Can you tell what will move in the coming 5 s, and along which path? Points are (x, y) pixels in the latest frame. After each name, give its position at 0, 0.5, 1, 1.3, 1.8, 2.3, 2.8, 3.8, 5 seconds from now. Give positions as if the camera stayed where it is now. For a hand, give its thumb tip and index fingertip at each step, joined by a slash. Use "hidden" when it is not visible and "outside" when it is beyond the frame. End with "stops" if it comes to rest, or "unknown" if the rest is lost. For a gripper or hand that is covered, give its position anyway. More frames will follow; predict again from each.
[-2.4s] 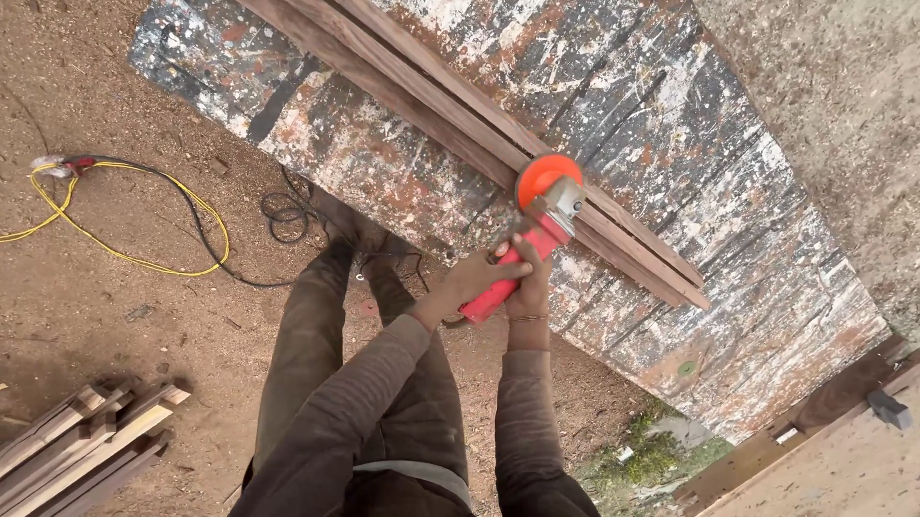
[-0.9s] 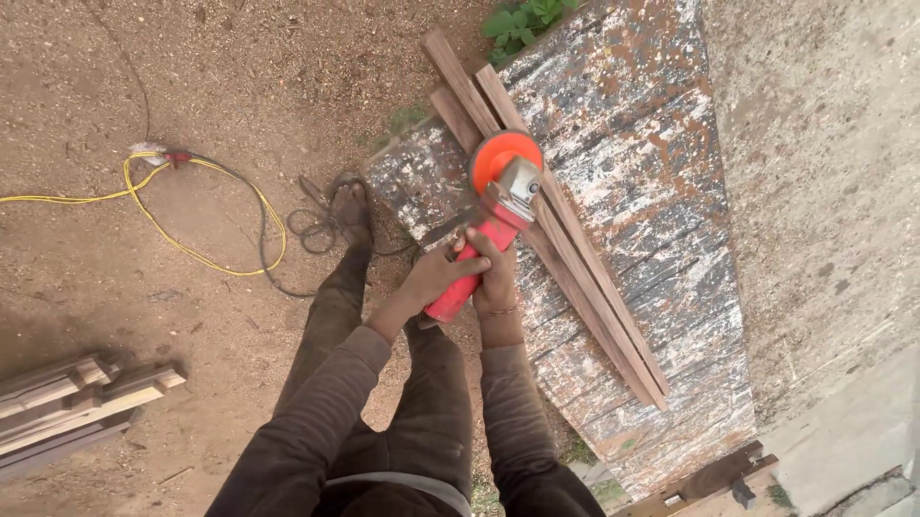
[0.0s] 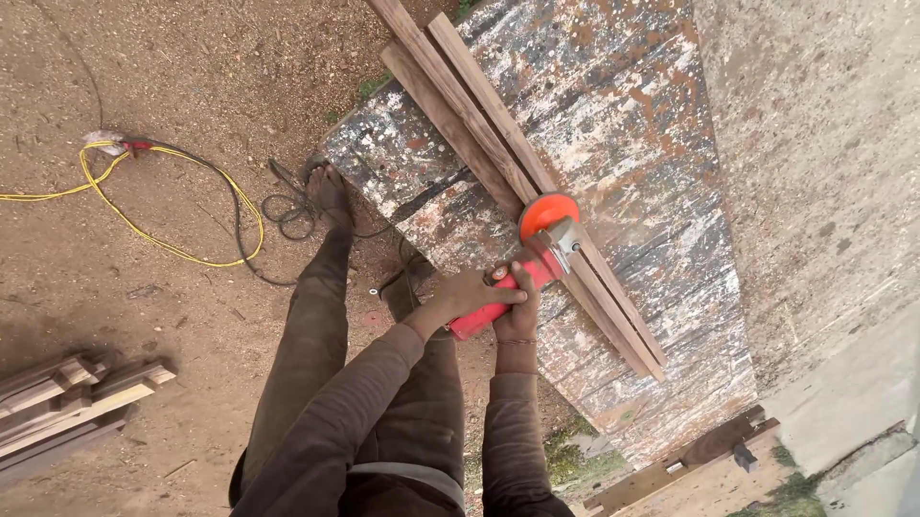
red angle grinder with orange disc: (533, 263) (478, 210) (455, 165) (445, 122) (509, 260) (498, 225) (439, 168) (419, 153) (672, 413)
left hand: (517, 296)/(500, 290) (471, 249)/(465, 244) (445, 204)/(445, 200) (442, 177)/(442, 186) (497, 298)/(487, 287) (479, 267)/(453, 249) (427, 214)/(425, 212) (414, 193)/(413, 188) (661, 429)/(634, 412)
right hand: (515, 266)/(508, 264) (458, 212)/(461, 199) (425, 172)/(428, 164) (417, 141)/(420, 136) (490, 265)/(485, 261) (483, 230)/(468, 224) (417, 183)/(429, 163) (397, 161)/(413, 142) (674, 414)/(672, 404)

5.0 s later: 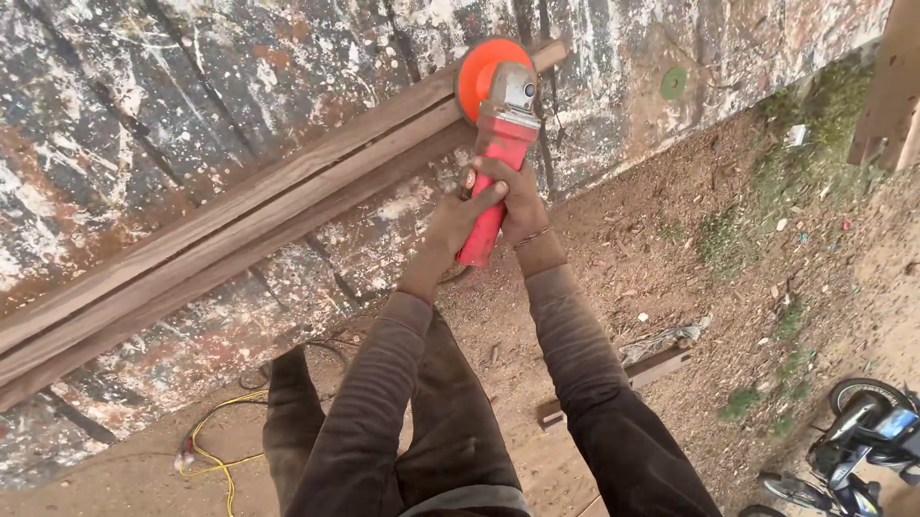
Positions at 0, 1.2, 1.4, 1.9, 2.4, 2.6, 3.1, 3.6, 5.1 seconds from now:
red angle grinder with orange disc: (502, 149) outside outside outside outside outside (39, 343) outside (170, 330)
left hand: (499, 187)/(490, 187) (1, 375)/(43, 341) outside/(11, 367) outside outside/(33, 356) outside (83, 368)/(117, 346) (43, 381)/(88, 352) (208, 359)/(233, 341)
right hand: (479, 161)/(483, 145) outside outside outside outside outside outside outside (107, 377)/(124, 343)

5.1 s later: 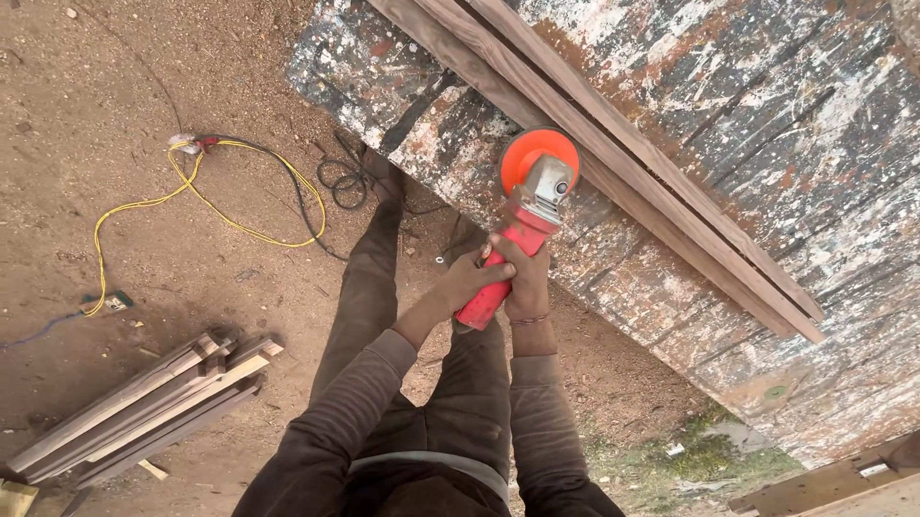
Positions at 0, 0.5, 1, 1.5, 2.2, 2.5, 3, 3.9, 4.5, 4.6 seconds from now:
red angle grinder with orange disc: (522, 233) (488, 199) (589, 276) (513, 215) (522, 230) (588, 275) (602, 283) (642, 331) (594, 292) (573, 273)
left hand: (507, 268)/(505, 262) (477, 241)/(484, 238) (566, 303)/(560, 293) (504, 260)/(506, 256) (511, 271)/(505, 262) (561, 307)/(547, 297) (575, 312)/(566, 307) (613, 350)/(606, 344) (570, 317)/(560, 304) (548, 302)/(540, 294)
right hand: (495, 238)/(505, 219) (467, 217)/(486, 190) (572, 280)/(584, 260) (503, 240)/(521, 207) (517, 254)/(530, 223) (581, 292)/(590, 265) (599, 299)/(606, 279) (642, 340)/(652, 319) (593, 305)/(602, 284) (572, 291)/(582, 266)

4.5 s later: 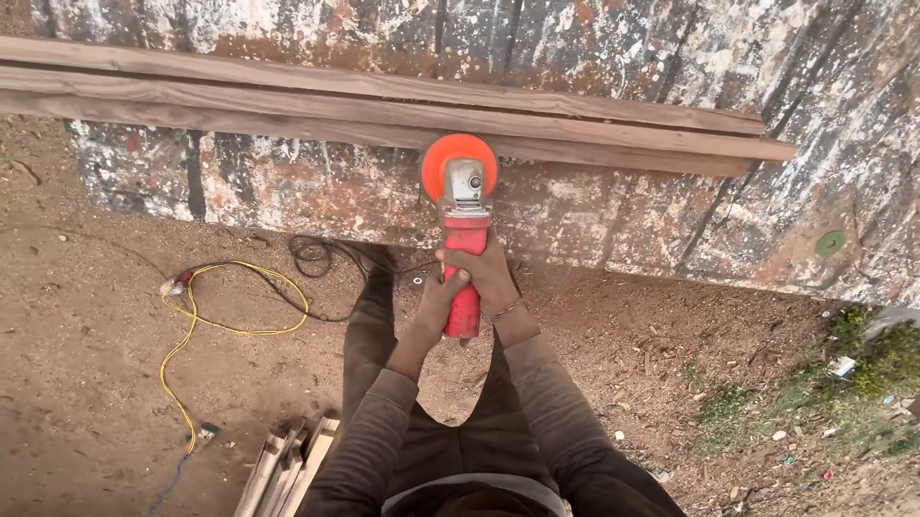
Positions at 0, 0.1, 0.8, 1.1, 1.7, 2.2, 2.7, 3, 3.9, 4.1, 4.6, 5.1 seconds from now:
red angle grinder with orange disc: (464, 236) (425, 233) (475, 238) (550, 231) (622, 224) (663, 221) (663, 239) (519, 246) (641, 217) (698, 215) (736, 233) (697, 182)
left hand: (463, 272)/(464, 264) (427, 272)/(436, 266) (474, 272)/(479, 275) (546, 265)/(542, 262) (614, 257)/(608, 257) (650, 254)/(643, 261) (645, 280)/(628, 267) (520, 289)/(512, 278) (634, 254)/(631, 249) (688, 249)/(678, 242) (684, 270)/(683, 221) (641, 208)/(656, 166)
right hand: (443, 253)/(455, 226) (403, 255)/(415, 224) (460, 259)/(466, 233) (544, 248)/(547, 227) (619, 237)/(620, 216) (659, 231)/(659, 211) (659, 253)/(661, 231) (519, 269)/(521, 238) (634, 233)/(640, 208) (692, 226)/(692, 210) (740, 225)/(722, 213) (704, 175)/(684, 164)

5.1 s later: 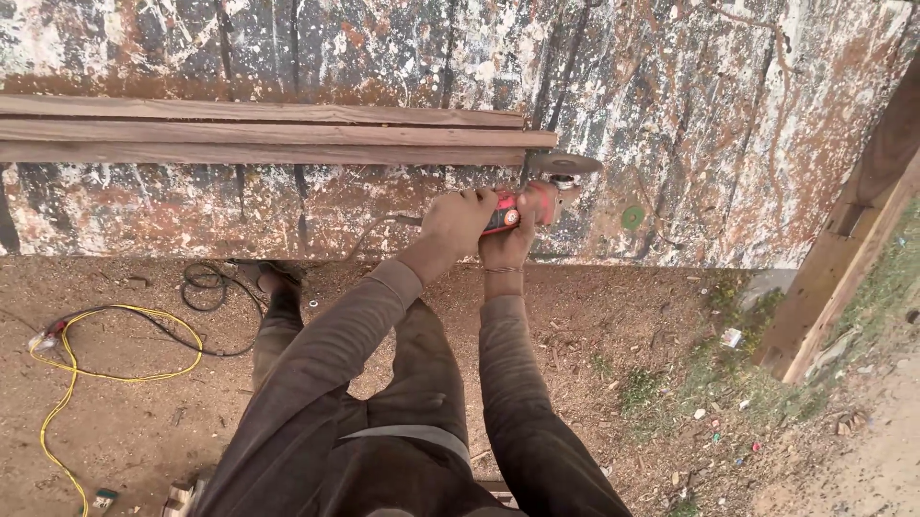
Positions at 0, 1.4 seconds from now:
red angle grinder with orange disc: (520, 205) (196, 166)
left hand: (471, 234)/(480, 193) (179, 187)/(179, 156)
right hand: (524, 199)/(509, 188) (195, 155)/(209, 143)

